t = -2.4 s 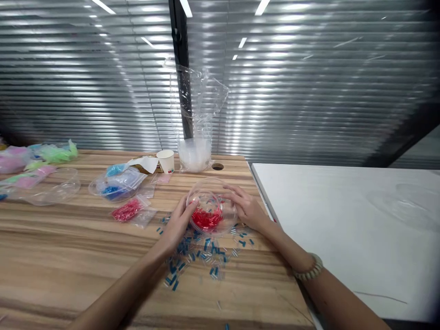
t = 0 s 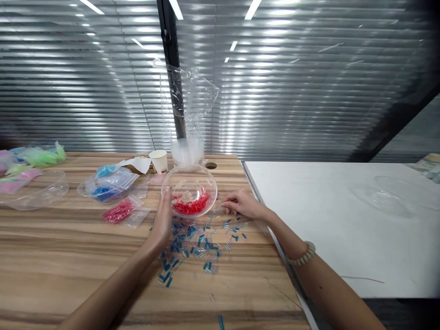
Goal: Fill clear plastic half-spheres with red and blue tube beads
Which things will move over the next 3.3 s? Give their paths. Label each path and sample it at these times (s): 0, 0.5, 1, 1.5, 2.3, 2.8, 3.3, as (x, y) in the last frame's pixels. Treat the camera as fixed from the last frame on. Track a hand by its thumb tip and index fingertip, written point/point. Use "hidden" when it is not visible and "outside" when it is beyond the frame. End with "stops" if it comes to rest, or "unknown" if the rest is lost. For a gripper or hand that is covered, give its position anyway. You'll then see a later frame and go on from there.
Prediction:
clear plastic half-sphere with red tube beads: (190, 192) (203, 197) (206, 204) (204, 202) (189, 186) (173, 184) (179, 187)
left hand: (167, 191)/(175, 187) (189, 197)/(188, 189) (191, 200)/(193, 191) (189, 193)/(192, 186) (161, 182)/(181, 182) (151, 181)/(158, 179) (164, 184)/(166, 179)
right hand: (221, 203)/(224, 212) (233, 187)/(227, 188) (225, 191)/(222, 191) (221, 194)/(213, 189) (238, 185)/(233, 184) (226, 196)/(221, 197) (218, 192)/(217, 195)

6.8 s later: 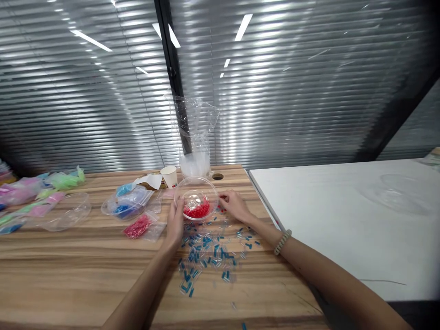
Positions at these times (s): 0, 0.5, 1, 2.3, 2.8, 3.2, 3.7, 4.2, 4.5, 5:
right hand: (220, 198)/(217, 200) (217, 201)/(218, 205) (216, 188)/(212, 189) (219, 210)/(215, 212) (218, 211)/(215, 214) (218, 210)/(216, 214) (220, 197)/(218, 199) (220, 190)/(219, 193) stops

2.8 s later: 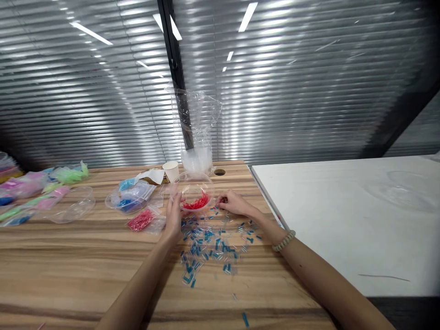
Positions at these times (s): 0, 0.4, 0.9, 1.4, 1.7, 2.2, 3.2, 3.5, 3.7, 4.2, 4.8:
right hand: (220, 206)/(217, 209) (220, 205)/(217, 208) (221, 192)/(219, 194) (222, 185)/(221, 188) (223, 185)/(221, 188) (223, 185)/(220, 187) (222, 185)/(219, 187) (222, 185)/(219, 187) (221, 186)/(218, 187) (217, 192)/(212, 191) (217, 195)/(216, 196)

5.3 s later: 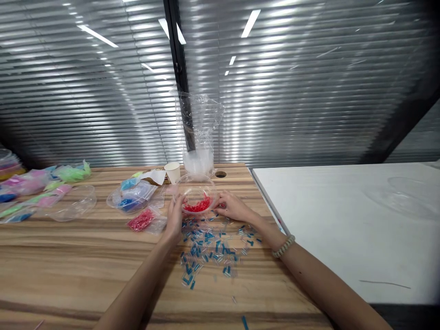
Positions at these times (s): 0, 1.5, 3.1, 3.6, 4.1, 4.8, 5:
clear plastic half-sphere with red tube beads: (197, 197) (191, 194) hidden hidden hidden (206, 201) (206, 202)
right hand: (215, 210)/(211, 210) (220, 198)/(218, 201) (222, 204)/(222, 207) (222, 203)/(222, 206) (221, 191)/(219, 191) (214, 208)/(215, 212) (214, 208)/(215, 212)

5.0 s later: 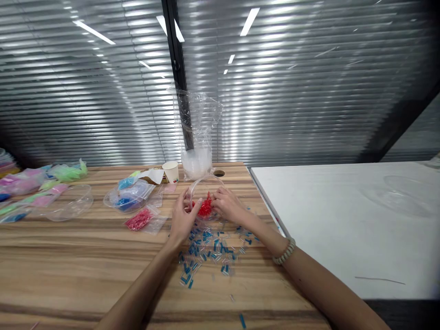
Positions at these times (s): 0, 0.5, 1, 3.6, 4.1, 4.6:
clear plastic half-sphere with red tube beads: (204, 201) (193, 193) stops
left hand: (201, 200)/(190, 187) (186, 194)/(177, 187) (178, 195)/(176, 189) (179, 195)/(176, 190) stops
right hand: (212, 207)/(213, 211) (222, 187)/(218, 190) (215, 203)/(211, 203) (213, 209)/(210, 212) (215, 210)/(211, 210) (209, 209)/(203, 207)

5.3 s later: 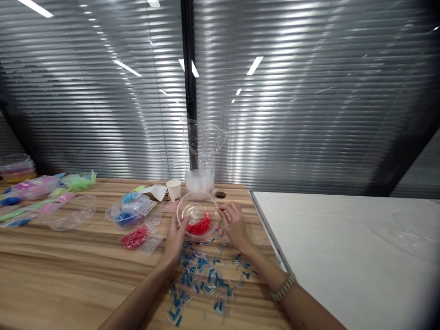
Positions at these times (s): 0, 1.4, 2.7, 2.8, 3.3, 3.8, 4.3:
left hand: (189, 215)/(185, 210) (184, 213)/(182, 210) (185, 213)/(183, 209) (185, 213)/(184, 209) (186, 214)/(183, 208) (186, 213)/(184, 209) (179, 212)/(179, 209)
right hand: (220, 210)/(216, 212) (218, 227)/(218, 227) unknown

